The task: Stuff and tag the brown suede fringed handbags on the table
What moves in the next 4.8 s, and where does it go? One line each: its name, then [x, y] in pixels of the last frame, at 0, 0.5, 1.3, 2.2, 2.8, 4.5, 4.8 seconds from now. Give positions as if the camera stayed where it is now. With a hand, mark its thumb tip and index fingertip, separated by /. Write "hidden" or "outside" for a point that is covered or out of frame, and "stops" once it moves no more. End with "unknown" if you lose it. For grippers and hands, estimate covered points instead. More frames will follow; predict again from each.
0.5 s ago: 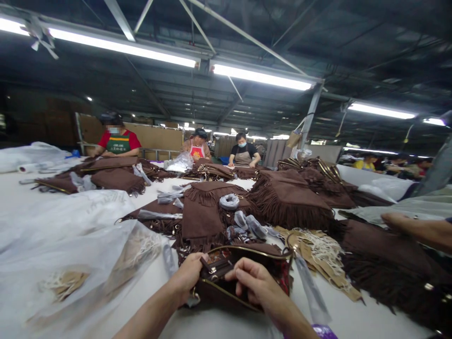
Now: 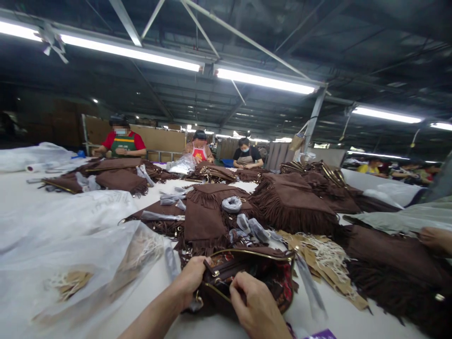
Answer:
brown suede fringed handbag: [244, 276] [248, 279] [252, 282] [258, 271] [256, 266] hidden [254, 274]
right hand: [234, 286]/[233, 300] [223, 294]/[220, 295] [230, 293]/[222, 295] [227, 278]/[229, 276] [273, 241]/[267, 237] unknown

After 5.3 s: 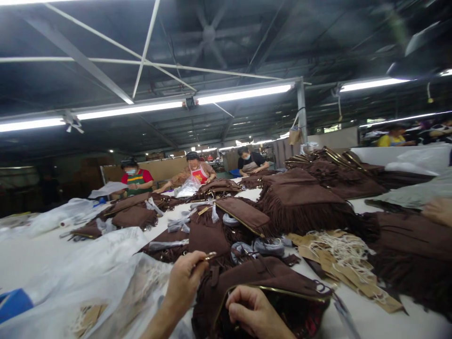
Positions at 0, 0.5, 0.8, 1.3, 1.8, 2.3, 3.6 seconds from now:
gold metal clasp: [209, 257] [235, 284] [239, 291] [239, 292] [236, 292] [233, 294] hidden
left hand: [204, 263]/[206, 265] [219, 293]/[225, 274] [222, 299]/[233, 283] [225, 296]/[232, 291] [228, 302]/[229, 305] [222, 293]/[223, 302] [237, 305]/[235, 311]
right hand: [226, 310]/[229, 312] [232, 306]/[234, 314] [236, 311]/[237, 321] [230, 307]/[235, 305] [228, 307]/[236, 303] [230, 308]/[243, 311] [237, 298]/[238, 307]

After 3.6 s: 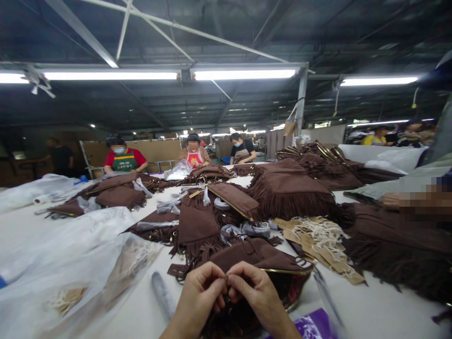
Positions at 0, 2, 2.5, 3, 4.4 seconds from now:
brown suede fringed handbag: [256, 273] [248, 282] [242, 287] [242, 283] [239, 274]
coiled strap in grey wrapping: hidden [208, 305] [234, 319] [269, 338] hidden
left hand: [227, 281]/[224, 286] [184, 334]/[202, 322] outside/[235, 323] [223, 286]/[228, 301] [222, 321]/[232, 328]
right hand: [227, 275]/[227, 283] [243, 328]/[235, 302] unknown

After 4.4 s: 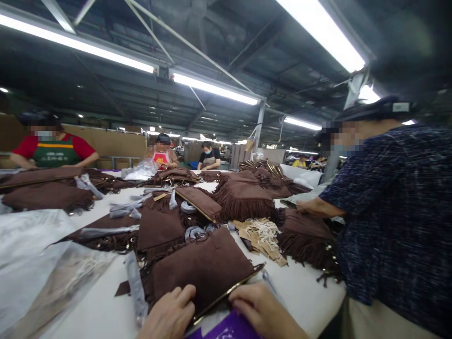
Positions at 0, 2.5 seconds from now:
left hand: [182, 319]/[191, 324] [160, 305]/[166, 286]

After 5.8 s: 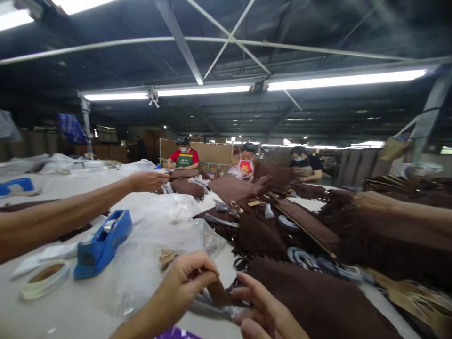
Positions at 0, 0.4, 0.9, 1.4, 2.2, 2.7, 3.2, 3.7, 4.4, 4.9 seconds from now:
brown paper hang tag with string: [218, 292] [287, 312] outside outside [294, 333] [290, 329] [286, 332] [289, 332] [285, 325] [287, 325]
left hand: [216, 273]/[214, 281] [241, 297]/[237, 304] [262, 290]/[265, 295] [247, 310]/[249, 314] [256, 302]/[270, 300] [260, 296]/[255, 301] [252, 294]/[249, 303] unknown

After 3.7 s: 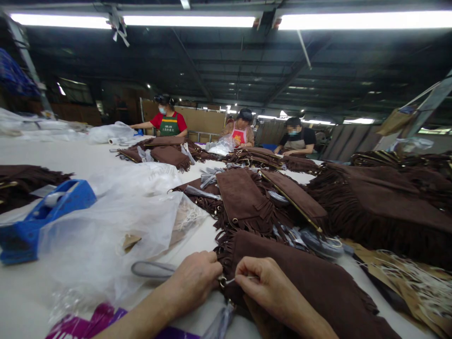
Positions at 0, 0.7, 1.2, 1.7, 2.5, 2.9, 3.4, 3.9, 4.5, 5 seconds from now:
brown paper hang tag with string: [263, 318] [259, 311] [262, 311] [259, 310] [258, 303] [256, 300] [257, 302] [256, 310] [240, 299] [233, 301]
right hand: [242, 277]/[240, 288] [238, 267]/[235, 276] [238, 267]/[234, 276] [226, 268]/[226, 269] [227, 251]/[237, 260] [226, 252]/[235, 260] [224, 255]/[234, 262] [243, 278]/[241, 269] [226, 262]/[215, 258] [218, 264]/[219, 276]

